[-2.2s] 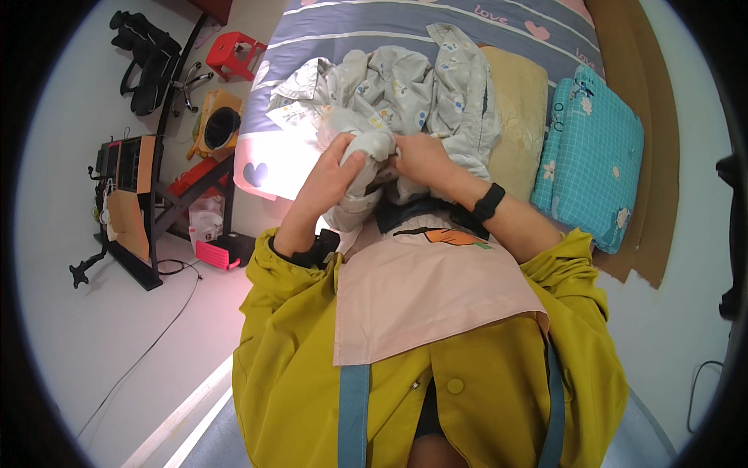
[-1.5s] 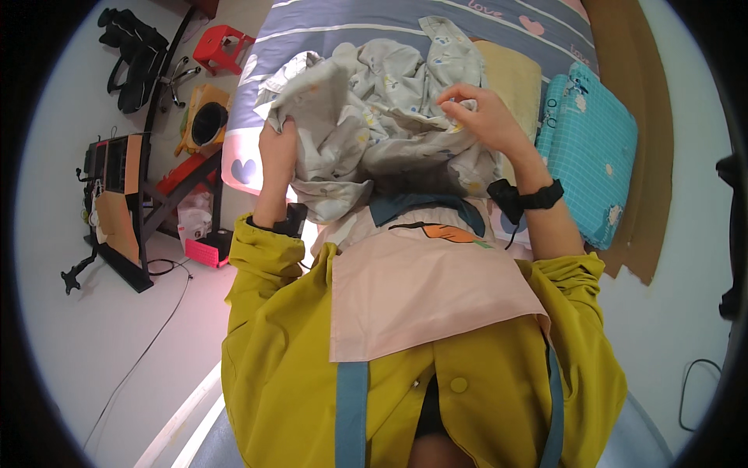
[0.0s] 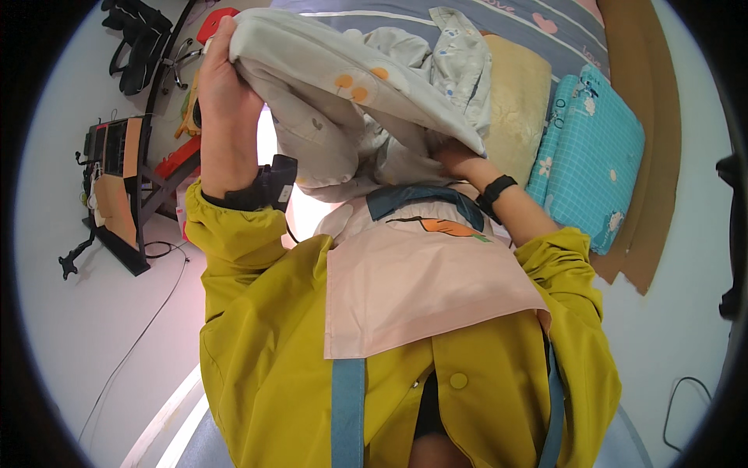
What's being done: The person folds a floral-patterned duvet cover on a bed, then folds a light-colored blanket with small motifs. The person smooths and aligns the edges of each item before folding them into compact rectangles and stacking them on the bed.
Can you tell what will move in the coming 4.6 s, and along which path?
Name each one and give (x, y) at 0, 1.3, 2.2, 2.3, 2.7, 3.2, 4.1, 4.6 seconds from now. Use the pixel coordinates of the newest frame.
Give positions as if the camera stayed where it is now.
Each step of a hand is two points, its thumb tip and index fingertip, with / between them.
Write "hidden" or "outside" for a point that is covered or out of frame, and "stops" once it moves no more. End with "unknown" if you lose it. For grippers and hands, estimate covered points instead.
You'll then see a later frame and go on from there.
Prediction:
gray cherry-print duvet cover: (368, 103) (420, 99) (453, 92) (454, 87) (426, 96) (427, 100) (432, 100) (454, 99)
left hand: (227, 22)/(249, 15) (293, 51)/(307, 51) (407, 86)/(409, 78) (425, 112)/(423, 100) (418, 128)/(429, 129) (400, 141)/(387, 159) (411, 134)/(421, 124) (464, 143)/(470, 132)
right hand: (433, 157)/(432, 143) (453, 150)/(451, 148) (465, 131)/(469, 94) (436, 143)/(438, 93) (450, 146)/(446, 119) (463, 160)/(456, 132) (508, 79)/(493, 82) (490, 129)/(477, 126)

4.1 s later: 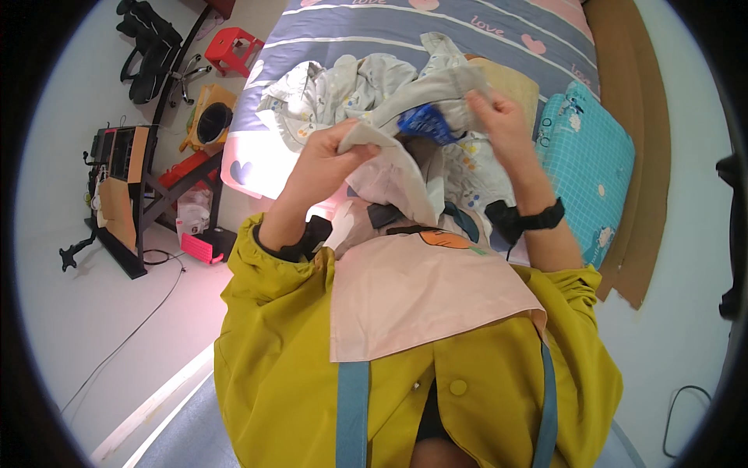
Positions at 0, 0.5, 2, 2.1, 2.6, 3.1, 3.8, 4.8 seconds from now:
gray cherry-print duvet cover: (397, 117) (419, 116) (442, 158) (442, 163) (440, 162) (419, 119) (421, 141) (423, 134)
left hand: (375, 148)/(385, 139) (428, 157)/(435, 147) (399, 134)/(403, 131) (389, 149)/(393, 147) (387, 148)/(398, 141) (432, 188)/(445, 180) (390, 76)/(400, 75) (373, 111)/(376, 103)
right hand: (472, 95)/(460, 99) (454, 143)/(443, 141) (560, 335)/(573, 322) (559, 329)/(572, 318) (570, 317)/(576, 306) (455, 214)/(477, 185) (474, 243)/(486, 226) (560, 219)/(575, 209)

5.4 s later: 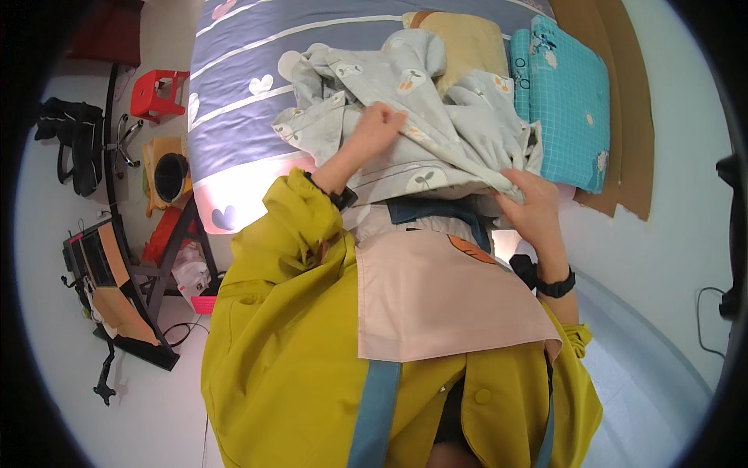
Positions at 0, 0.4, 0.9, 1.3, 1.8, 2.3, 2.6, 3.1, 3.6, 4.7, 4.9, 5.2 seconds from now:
gray cherry-print duvet cover: (415, 123) (406, 126) (395, 127) (372, 134) (396, 140) (381, 159) (391, 140) outside (387, 104) (384, 100) (381, 100) (373, 95)
left hand: (415, 125)/(408, 122) (328, 69)/(329, 67) (351, 155)/(343, 150) (253, 150)/(262, 138) (333, 133)/(343, 136) (228, 225)/(231, 222) (228, 162)/(219, 150) (116, 149)/(124, 132) (238, 212)/(237, 202) (316, 148)/(326, 151) (328, 150)/(334, 150) (366, 169)/(375, 158)
right hand: (497, 197)/(500, 176) (503, 208)/(507, 185) (502, 196)/(502, 174) (488, 202)/(487, 182) (464, 230)/(452, 213) (487, 269)/(497, 248) (550, 127)/(543, 124) (679, 86)/(674, 67) (530, 185)/(529, 171) (368, 180)/(358, 162) (370, 177)/(360, 158) (356, 149)/(361, 132)

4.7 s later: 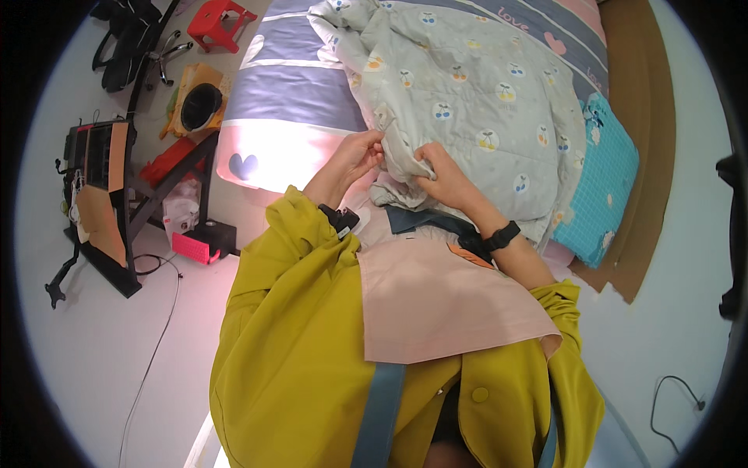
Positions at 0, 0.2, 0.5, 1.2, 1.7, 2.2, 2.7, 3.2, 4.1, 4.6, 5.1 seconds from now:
gray cherry-print duvet cover: (462, 115) (461, 113) (458, 106) (452, 109) (471, 102) (483, 123) (501, 127) (496, 127) (440, 135) (440, 142) (435, 142)
left hand: (381, 131)/(386, 138) (393, 137)/(399, 140) (429, 167)/(439, 161) (386, 116)/(392, 123) (438, 184)/(443, 177) (385, 93)/(373, 99) (456, 156)/(471, 141) (426, 112)/(423, 94) (372, 164)/(374, 159) (375, 169)/(370, 158) (367, 164)/(363, 156)
right hand: (422, 179)/(419, 159) (426, 176)/(423, 155) (426, 146)/(429, 133) (432, 215)/(422, 218) (437, 146)/(435, 126) (473, 215)/(468, 200) (475, 149)/(478, 142) (455, 143)/(457, 135) (444, 188)/(447, 181) (447, 157)/(447, 157) (396, 171)/(400, 163)

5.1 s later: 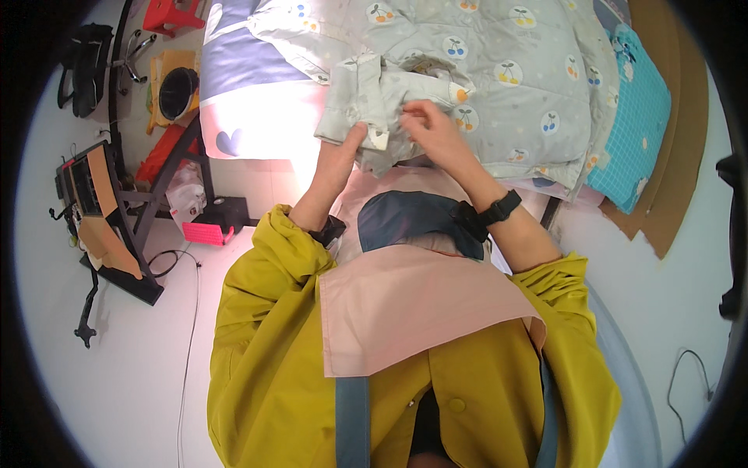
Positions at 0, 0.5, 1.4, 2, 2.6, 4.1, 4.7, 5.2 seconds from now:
gray cherry-print duvet cover: (444, 84) (446, 79) (465, 70) (461, 73) (467, 73) (539, 105) (533, 101) (558, 112)
left hand: (360, 124)/(355, 112) (369, 133)/(343, 102) (378, 113)/(387, 109) (372, 123)/(381, 119) (389, 112)/(393, 116) (521, 124)/(502, 107) (527, 124)/(506, 108) (521, 115)/(505, 102)
right hand: (399, 127)/(403, 113) (392, 144)/(382, 120) (413, 146)/(411, 114) (440, 138)/(399, 86) (433, 146)/(387, 110) (542, 182)/(547, 178) (539, 167)/(535, 160) (567, 178)/(569, 173)

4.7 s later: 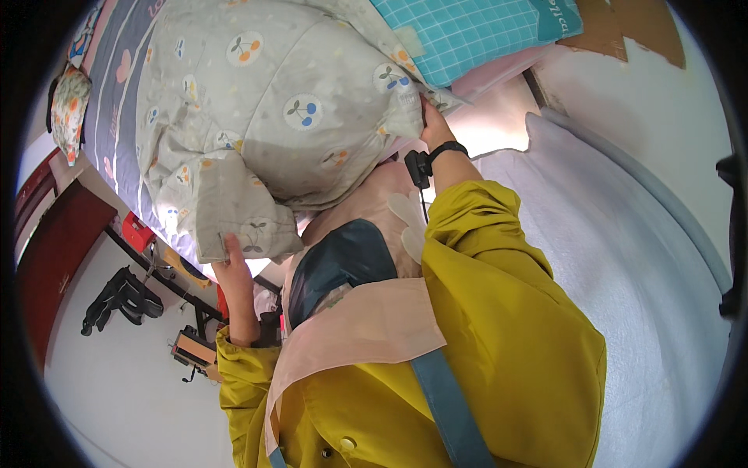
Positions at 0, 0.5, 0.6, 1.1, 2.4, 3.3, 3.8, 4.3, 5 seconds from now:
gray cherry-print duvet cover: (275, 117) (266, 126) (249, 137) (150, 275) (176, 265) (156, 309) (158, 302) (162, 301) (155, 349)
left hand: (228, 234)/(222, 226) (220, 235)/(217, 226) (213, 239)/(211, 229) (178, 306)/(182, 293) (215, 289)/(213, 272) (185, 316)/(180, 299) (186, 307)/(185, 291) (167, 307)/(175, 289) (91, 388)/(87, 384)
right hand: (420, 96)/(410, 93) (410, 111)/(415, 97) (381, 118)/(390, 96) (210, 300)/(172, 310) (237, 274)/(209, 263) (189, 317)/(163, 324) (193, 311)/(165, 313) (194, 304)/(165, 302) (231, 313)/(212, 306)

